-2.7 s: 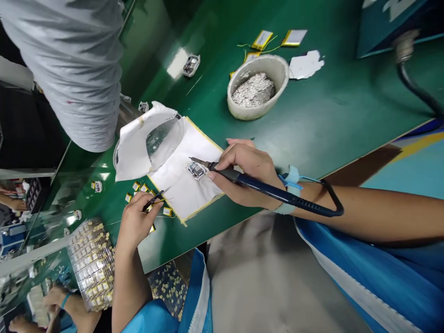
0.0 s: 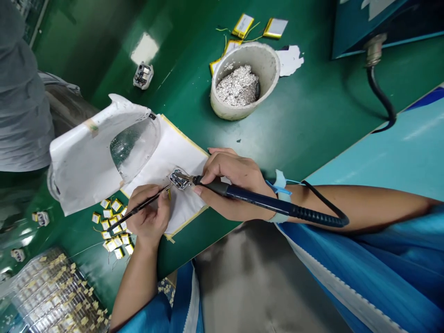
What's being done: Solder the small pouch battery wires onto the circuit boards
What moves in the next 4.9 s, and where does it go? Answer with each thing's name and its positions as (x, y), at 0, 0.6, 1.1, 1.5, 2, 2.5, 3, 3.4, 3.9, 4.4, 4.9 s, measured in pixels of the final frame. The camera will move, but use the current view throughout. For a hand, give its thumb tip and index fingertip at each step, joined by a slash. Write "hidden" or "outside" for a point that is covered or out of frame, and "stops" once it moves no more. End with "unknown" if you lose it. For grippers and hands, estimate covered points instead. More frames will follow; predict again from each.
soldering iron: (244, 194) (240, 196) (240, 196) (239, 197) (243, 194) (243, 193) (238, 197) (236, 197) (245, 191) (253, 199) (239, 197)
black tweezers: (139, 206) (139, 196) (135, 193) (134, 190) (135, 196) (138, 204) (138, 195) (138, 195) (131, 207) (118, 237) (124, 230)
circuit board in white case: (180, 179) (180, 179) (180, 179) (180, 179) (180, 179) (180, 179) (180, 179) (180, 179) (180, 179) (125, 224) (40, 213)
small yellow-edged pouch battery: (169, 193) (170, 191) (170, 191) (169, 190) (167, 192) (169, 191) (170, 191) (170, 191) (165, 194) (119, 242) (35, 218)
left hand: (164, 191)/(157, 191) (164, 183)/(160, 186) (162, 180)/(154, 177) (162, 178)/(154, 176) (159, 183)/(153, 181) (163, 187)/(158, 187) (161, 181)/(156, 183) (161, 181)/(159, 187) (144, 194)/(149, 187) (134, 226)/(120, 217) (73, 180)/(70, 166)

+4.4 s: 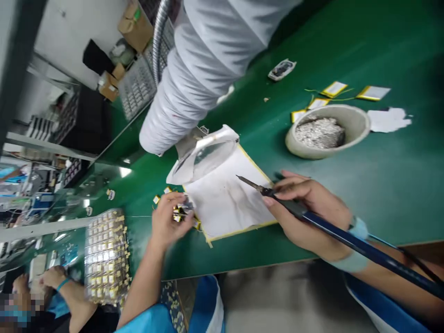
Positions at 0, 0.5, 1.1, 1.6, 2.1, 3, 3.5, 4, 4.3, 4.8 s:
soldering iron: (323, 224) (306, 218) (301, 215) outside (334, 221) (302, 216) (304, 219) (324, 223) (317, 224) (315, 220)
black tweezers: (178, 212) (182, 210) (186, 207) (213, 216) (217, 211) (227, 202) (227, 202) (235, 238) (160, 188) (189, 204)
circuit board in white case: (186, 205) (135, 179) stops
circuit board in white case: hidden hidden (192, 204) (238, 190) stops
small yellow-edged pouch battery: (178, 216) (129, 180) stops
thin solder wire: (141, 216) (141, 216) (141, 216) (141, 216) (146, 232) (151, 226) (152, 224) hidden hidden hidden
left hand: (189, 210)/(184, 198) (153, 164)/(155, 155) (193, 208)/(192, 196) (223, 216)/(224, 206) (216, 206)/(222, 199) (223, 199)/(230, 188) (224, 199)/(231, 188) (223, 222)/(230, 213) (168, 190)/(164, 184) (201, 201)/(196, 201)
right hand: (262, 197)/(275, 200) (257, 194)/(268, 198) (259, 194)/(270, 197) (390, 194)/(436, 198) (266, 200)/(284, 198) (256, 197)/(268, 200) (255, 199)/(268, 204) (259, 200)/(277, 203) (258, 201)/(275, 204) (262, 196)/(279, 200)

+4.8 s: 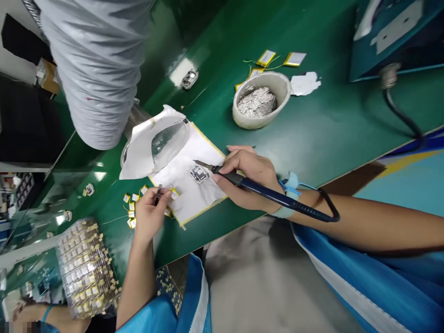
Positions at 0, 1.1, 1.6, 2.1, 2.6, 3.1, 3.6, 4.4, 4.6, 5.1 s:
black tweezers: (157, 197) (170, 188) (166, 185) (167, 183) (163, 185) (165, 185) (163, 184) (166, 184) (166, 184) (161, 186)
small yellow-edged pouch battery: (173, 194) hidden (190, 192) (191, 191) (189, 190) (191, 191) (188, 190) (190, 191) (190, 190) (82, 192)
left hand: (168, 192)/(165, 193) (188, 180)/(185, 177) (187, 176)/(183, 176) (186, 177)/(182, 175) (184, 176)/(182, 174) (187, 175)/(183, 175) (183, 176)/(178, 174) (186, 175)/(184, 175) (186, 175)/(184, 175) (168, 181)/(173, 175)

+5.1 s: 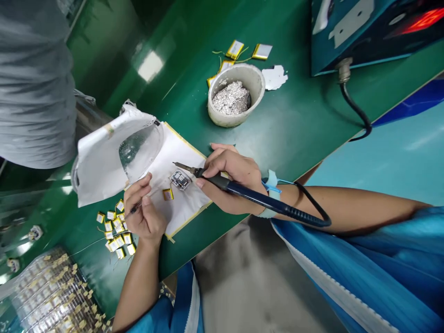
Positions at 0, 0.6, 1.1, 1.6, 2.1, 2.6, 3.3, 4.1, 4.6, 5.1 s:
soldering iron: (241, 190) (234, 192) (235, 190) (248, 190) (231, 199) (231, 196) (233, 195) (233, 198) (241, 197) (241, 196)
black tweezers: (137, 206) (77, 233) (69, 196) (175, 184) (155, 237) (167, 204) (170, 198) (170, 198) (114, 219) (129, 220)
circuit board in white case: (180, 180) (83, 221) (33, 224) stops
circuit board in white case: hidden (73, 188) (70, 191) (179, 187) (181, 182) stops
small yellow-edged pouch battery: hidden hidden hidden hidden hidden hidden hidden hidden (122, 211) (150, 206)
thin solder wire: (87, 246) (87, 246) (87, 246) (87, 246) (88, 259) (89, 279) (96, 261) (94, 260) hidden hidden
left hand: (144, 198)/(149, 189) (88, 223)/(73, 219) (78, 193)/(69, 183) (181, 188)/(170, 175) (161, 233)/(160, 223) (166, 199)/(169, 190) (168, 194)/(170, 186) (167, 195)/(169, 187) (124, 212)/(121, 205) (145, 207)/(141, 207)
right hand: (195, 179)/(208, 180) (193, 183)/(205, 182) (195, 179)/(204, 180) (200, 178)/(212, 179) (187, 194)/(193, 186) (188, 192)/(196, 186) (193, 187)/(202, 189) (192, 190)/(202, 192) (192, 194)/(205, 190) (194, 189)/(207, 187)

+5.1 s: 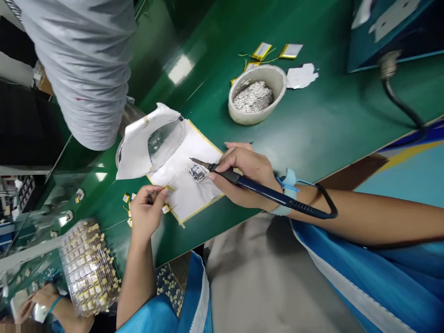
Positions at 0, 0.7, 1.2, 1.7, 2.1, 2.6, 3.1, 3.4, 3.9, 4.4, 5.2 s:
black tweezers: (151, 198) (163, 186) (168, 185) (165, 184) stops
small yellow-edged pouch battery: (169, 190) (187, 181) (188, 182) stops
left hand: (165, 189)/(161, 190) (179, 175)/(175, 173) (188, 177)/(184, 173) (186, 175)/(184, 172) (186, 175)/(184, 171) (186, 176)/(181, 172) (186, 175)/(185, 173) (186, 175)/(185, 172) (183, 175)/(179, 173) (186, 174)/(183, 172) (186, 173)/(184, 171)

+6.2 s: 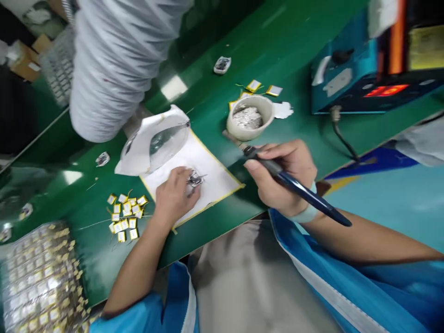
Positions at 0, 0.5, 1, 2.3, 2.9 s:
soldering iron: (288, 180) (244, 194) (248, 189) (251, 181) (243, 189)
black tweezers: (194, 180) (75, 191) (106, 178) (184, 187) (185, 186)
circuit board in white case: (194, 179) (83, 190) (71, 182) stops
circuit board in white case: (103, 159) (103, 159) (105, 179) (196, 174) (196, 174)
thin solder wire: (96, 223) (96, 223) hidden (109, 223) (110, 218)
left hand: (196, 186)/(192, 173) (88, 186)/(79, 184) (109, 179)/(105, 169) (179, 186)/(186, 175) (182, 185)/(188, 174)
right hand: (243, 161)/(258, 158) (211, 179)/(220, 182) (211, 176)/(222, 178) (213, 172)/(224, 171) (209, 179)/(217, 180)

